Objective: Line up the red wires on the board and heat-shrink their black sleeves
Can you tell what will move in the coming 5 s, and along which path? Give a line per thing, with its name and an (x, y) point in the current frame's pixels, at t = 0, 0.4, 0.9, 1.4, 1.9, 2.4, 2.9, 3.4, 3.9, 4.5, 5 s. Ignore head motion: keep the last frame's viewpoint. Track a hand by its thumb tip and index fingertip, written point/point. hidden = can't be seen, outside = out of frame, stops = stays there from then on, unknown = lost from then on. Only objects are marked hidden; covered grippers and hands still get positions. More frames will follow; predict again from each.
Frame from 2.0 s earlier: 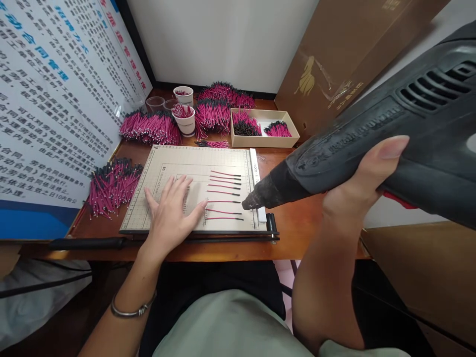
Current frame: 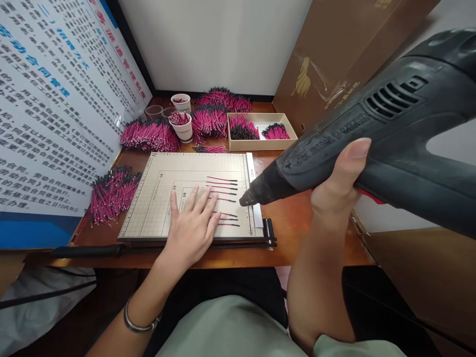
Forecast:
black heat gun: (366, 136) (365, 129) (367, 120) (346, 105) (340, 106) (344, 105) (350, 112) (348, 118) (372, 139) (353, 122) (311, 135)
left hand: (217, 211)/(218, 195) (218, 204)/(217, 188) (216, 200)/(216, 183) unknown
right hand: (357, 147)/(348, 113) (360, 137)/(348, 113) (365, 127)/(333, 114) (341, 106)/(319, 96) (335, 110)/(311, 100) (332, 111)/(314, 98) (328, 122)/(305, 110) (323, 128)/(304, 117) (365, 151)/(317, 117) (340, 126)/(320, 116) (348, 141)/(306, 150)

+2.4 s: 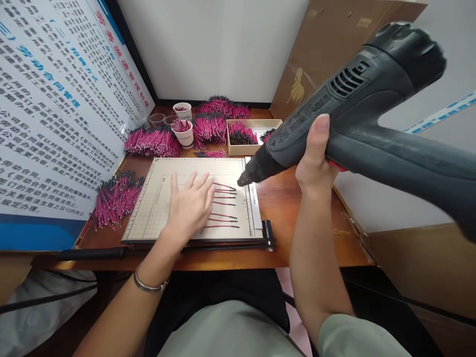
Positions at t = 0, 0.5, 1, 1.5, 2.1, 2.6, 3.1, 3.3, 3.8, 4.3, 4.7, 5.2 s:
black heat gun: (333, 112) (338, 118) (337, 123) (359, 142) (343, 126) (305, 139) (315, 146) (308, 148) (301, 154) (293, 159) stops
bunch of red wires with black sleeves: (221, 202) (223, 203) (223, 204) (223, 205) (220, 203) (218, 204) (218, 204) (222, 204) (223, 207) (220, 218) stops
left hand: (211, 187)/(214, 179) (215, 201)/(215, 185) (216, 199)/(215, 181) (216, 206)/(214, 187) (203, 215)/(203, 204) (296, 210)/(300, 209) (270, 205)/(261, 217) (224, 187)/(223, 194) (221, 196)/(220, 201) (222, 228)/(221, 216) (218, 219)/(219, 224) (216, 212)/(217, 209)
right hand: (321, 118)/(306, 106) (319, 127)/(298, 117) (314, 133)/(298, 123) (349, 152)/(308, 123) (329, 131)/(312, 122) (338, 145)/(301, 153) (302, 161)/(292, 148) (297, 164)/(292, 152) (289, 161)/(280, 159) (290, 169)/(263, 178) (245, 224)/(250, 218) (236, 224)/(242, 210)

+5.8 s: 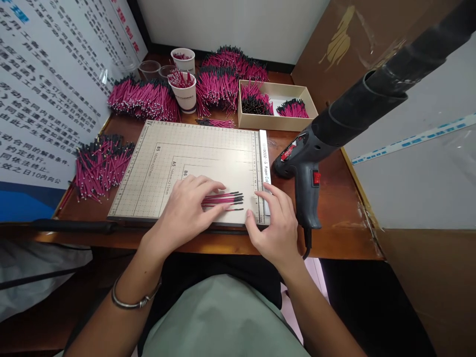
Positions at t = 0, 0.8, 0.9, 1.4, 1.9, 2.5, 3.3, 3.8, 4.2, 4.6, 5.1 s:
bunch of red wires with black sleeves: (222, 200) (234, 188) (235, 186) hidden hidden hidden hidden hidden hidden hidden hidden
bunch of red wires with black sleeves: hidden hidden hidden hidden hidden hidden hidden hidden hidden (87, 150) (76, 129)
right hand: (251, 208)/(255, 194) (256, 204)/(258, 192) (257, 204)/(259, 192) (258, 202)/(261, 189) (258, 199)/(263, 189) (250, 202)/(258, 191) stops

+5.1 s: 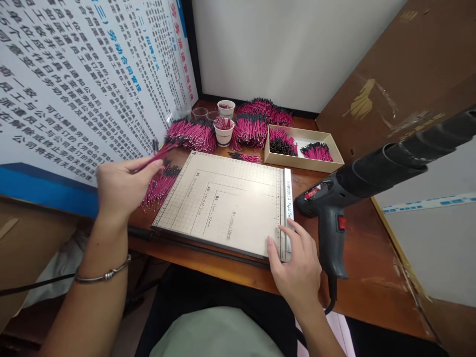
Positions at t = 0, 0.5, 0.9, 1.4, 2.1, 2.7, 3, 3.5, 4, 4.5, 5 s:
bunch of red wires with black sleeves: (152, 159) (249, 206) (247, 212) (247, 212) (247, 212) (248, 211) (246, 211) (247, 211) (249, 213) (251, 215) (257, 218)
red wire with black sleeve: hidden (194, 193) (194, 193) (209, 199) (239, 194) hidden hidden hidden hidden hidden hidden
left hand: (157, 163)/(152, 156) (243, 203)/(248, 205) (223, 206)/(226, 193) (204, 197)/(201, 203) (229, 196)/(231, 200) (231, 203)/(232, 208) (232, 204)/(232, 211) (236, 206)/(234, 213) (234, 205)/(234, 211) (239, 203)/(237, 209) (254, 210)/(253, 213)
right hand: (271, 236)/(278, 227) (272, 237)/(277, 229) (273, 237)/(276, 230) (272, 237)/(276, 230) (273, 237)/(277, 230) (272, 237)/(275, 230) (273, 224)/(271, 223) (262, 206)/(257, 209) (267, 209)/(267, 215) (271, 209)/(275, 219) (276, 202)/(279, 211)

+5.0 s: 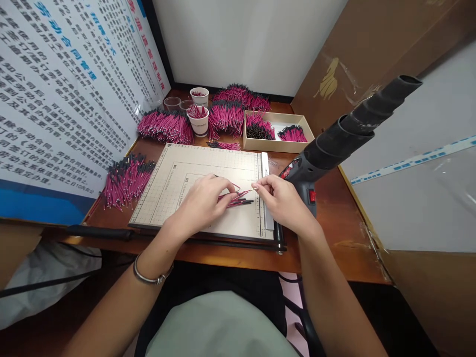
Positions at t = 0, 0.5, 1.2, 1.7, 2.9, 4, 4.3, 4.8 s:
bunch of red wires with black sleeves: (237, 201) (228, 202) (228, 202) (228, 202) (231, 204) (223, 202) stops
red wire with black sleeve: (246, 191) (250, 189) (211, 183) (215, 186) (209, 187) stops
red wire with black sleeve: hidden hidden hidden hidden (237, 209) (235, 214) (233, 215) (228, 217)
left hand: (233, 193)/(233, 197) (239, 195)/(239, 200) (206, 187)/(211, 186) (209, 193)/(214, 193) (224, 207)/(231, 212) (245, 220)/(240, 227) (243, 221)/(237, 227) (242, 225)/(234, 230)
right hand: (253, 183)/(257, 192) (255, 174)/(257, 186) (245, 188)/(238, 190) (240, 190)/(240, 194) (251, 204)/(247, 210) (234, 203)/(231, 194) (230, 203)/(228, 195) (225, 207)/(223, 185)

